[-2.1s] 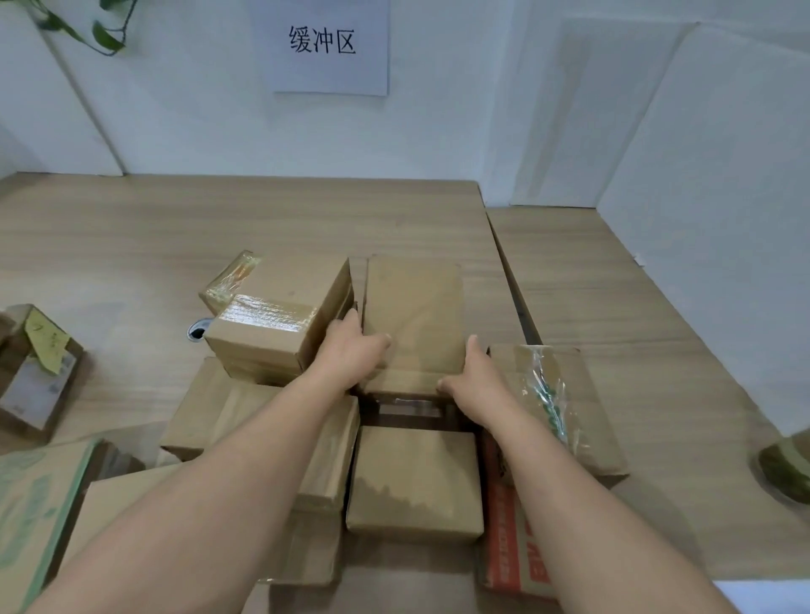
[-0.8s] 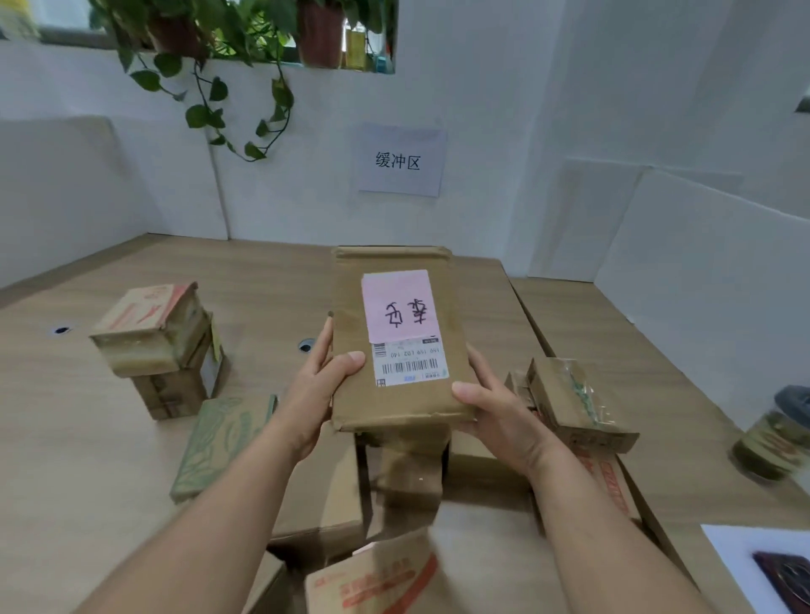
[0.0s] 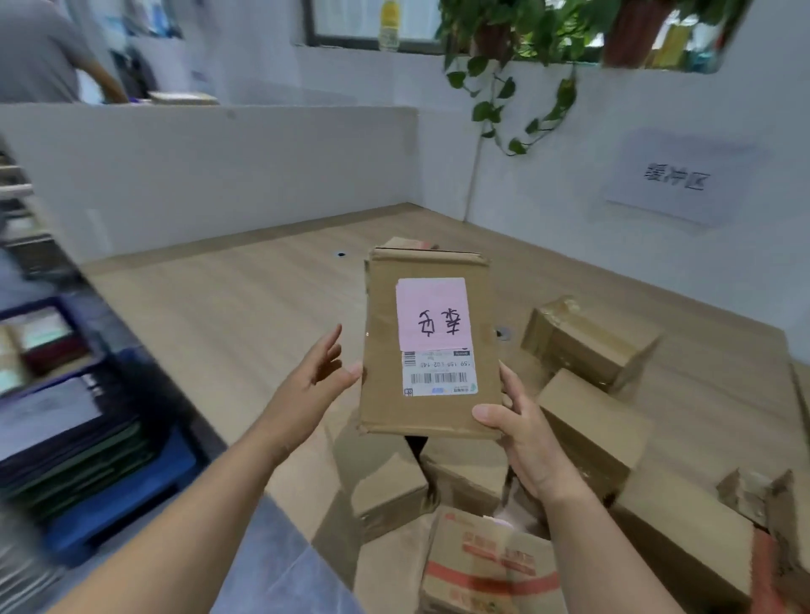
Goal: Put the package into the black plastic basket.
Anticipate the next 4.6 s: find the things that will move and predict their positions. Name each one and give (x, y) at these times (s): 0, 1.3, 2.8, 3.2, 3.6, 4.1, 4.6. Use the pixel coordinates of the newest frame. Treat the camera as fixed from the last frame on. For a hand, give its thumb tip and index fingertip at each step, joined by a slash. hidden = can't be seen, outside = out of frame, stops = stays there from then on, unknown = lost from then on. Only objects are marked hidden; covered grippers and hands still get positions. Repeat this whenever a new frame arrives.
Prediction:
large flat cardboard box with pink note: (428, 342) outside outside outside outside outside outside
left hand: (366, 362)/(341, 318) outside outside outside outside outside outside
right hand: (470, 414)/(476, 355) outside outside outside outside outside outside

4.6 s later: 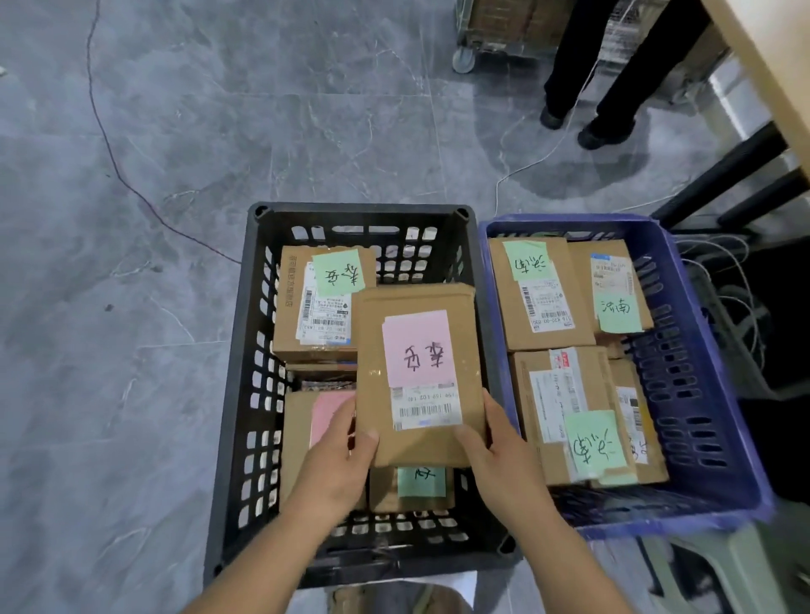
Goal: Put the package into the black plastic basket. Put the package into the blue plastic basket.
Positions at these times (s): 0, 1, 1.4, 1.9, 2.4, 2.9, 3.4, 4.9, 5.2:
large flat cardboard box with pink note: (419, 373) (416, 446) (424, 448) (424, 448) (424, 448) (424, 448) (424, 448) (424, 462) (429, 491)
printed cardboard box with green note: (323, 300) (323, 300) (329, 300) (333, 285) (298, 380) (299, 451) (311, 458) (319, 473) (308, 490)
left hand: (375, 421)/(370, 386) (359, 472)/(348, 423) (310, 339)/(299, 315) (317, 335)/(302, 313) (238, 464)/(223, 408) (229, 529)/(224, 481) (250, 526)/(228, 479) (331, 434)/(324, 380) (365, 455)/(350, 396)
right hand: (460, 421)/(465, 383) (447, 489)/(467, 447) (382, 342)/(389, 326) (383, 317)/(383, 307) (368, 437)/(373, 427) (365, 525)/(375, 518) (372, 510)/(375, 503) (426, 422)/(426, 363) (464, 465)/(474, 420)

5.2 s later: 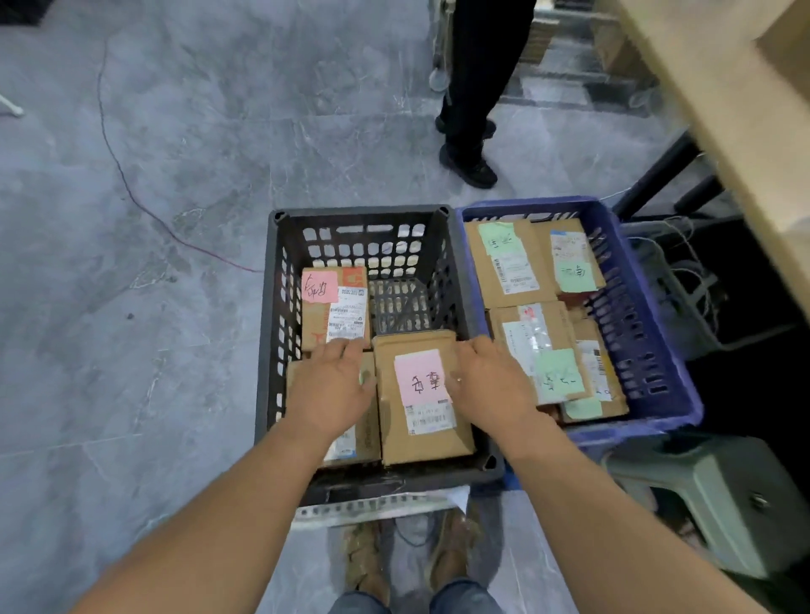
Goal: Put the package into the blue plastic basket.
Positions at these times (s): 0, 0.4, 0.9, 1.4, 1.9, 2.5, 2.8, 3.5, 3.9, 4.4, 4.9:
left hand: (374, 368)/(360, 331) (517, 390)/(495, 321) outside unknown
right hand: (448, 371)/(455, 343) (629, 432)/(640, 382) outside unknown

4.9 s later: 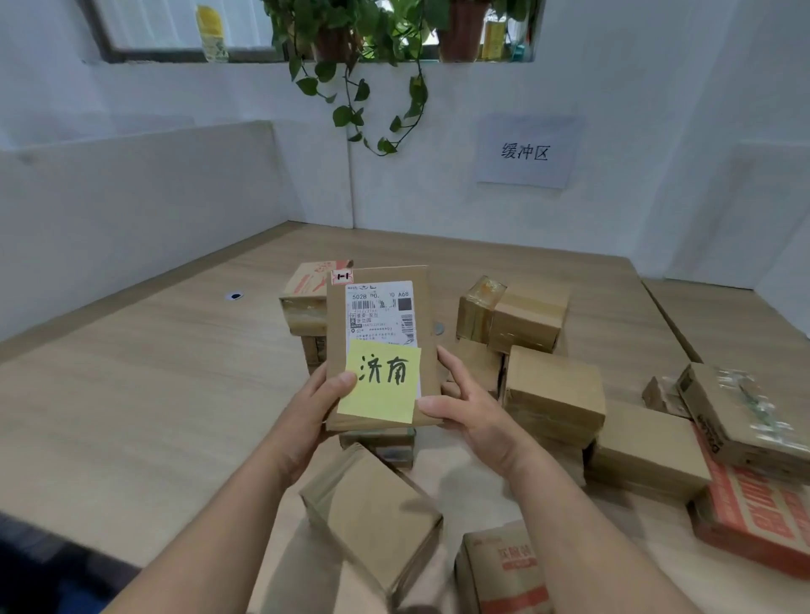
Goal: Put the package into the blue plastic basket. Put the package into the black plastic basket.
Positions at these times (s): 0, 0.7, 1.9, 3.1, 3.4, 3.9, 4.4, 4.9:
cardboard box with yellow note: (382, 347) (137, 432) outside outside outside stops
left hand: (357, 380)/(366, 360) (54, 504)/(29, 477) outside outside outside outside outside outside
right hand: (412, 407)/(426, 347) (179, 493)/(190, 414) outside outside outside outside outside outside

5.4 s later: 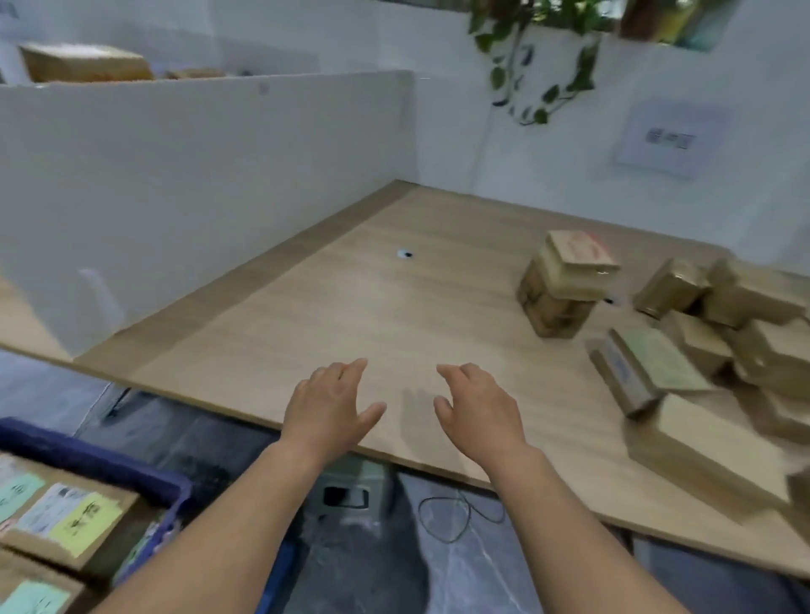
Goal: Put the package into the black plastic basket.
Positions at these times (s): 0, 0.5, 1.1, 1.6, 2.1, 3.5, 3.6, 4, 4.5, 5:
small red-striped cardboard box with pink note: hidden outside outside outside outside outside outside (757, 411) (538, 465) outside
left hand: (386, 392)/(364, 346) (646, 475)/(617, 412) outside/(794, 435) outside outside outside outside outside/(781, 407) (552, 606)/(472, 556) outside
right hand: (439, 388)/(438, 358) (698, 468)/(691, 432) outside outside outside outside outside outside/(798, 377) (662, 506)/(590, 422) outside/(305, 591)

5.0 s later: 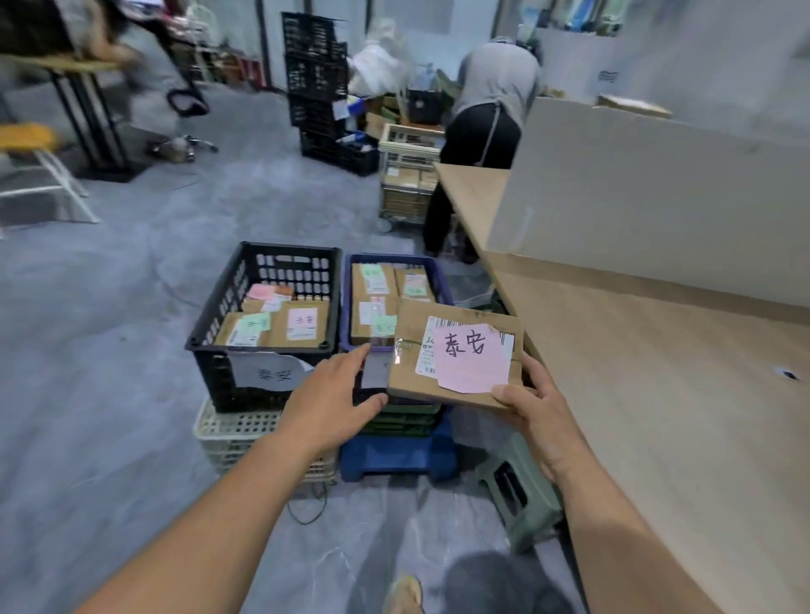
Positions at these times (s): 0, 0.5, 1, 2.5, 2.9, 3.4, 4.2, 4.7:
small red-striped cardboard box with pink note: (456, 354) (409, 272) (367, 237) (267, 268) stops
left hand: (388, 390)/(368, 335) (365, 305)/(350, 268) (329, 269)/(314, 240) (243, 271)/(241, 255) (244, 272)/(242, 256) (244, 276)/(241, 260) (292, 225)/(288, 208) (328, 228)/(336, 205)
right hand: (490, 395)/(500, 347) (431, 299)/(444, 276) (387, 259)/(398, 242) (281, 279)/(295, 276) (281, 280)/(290, 281) (273, 274)/(291, 285) (323, 223)/(333, 216) (349, 237)/(371, 224)

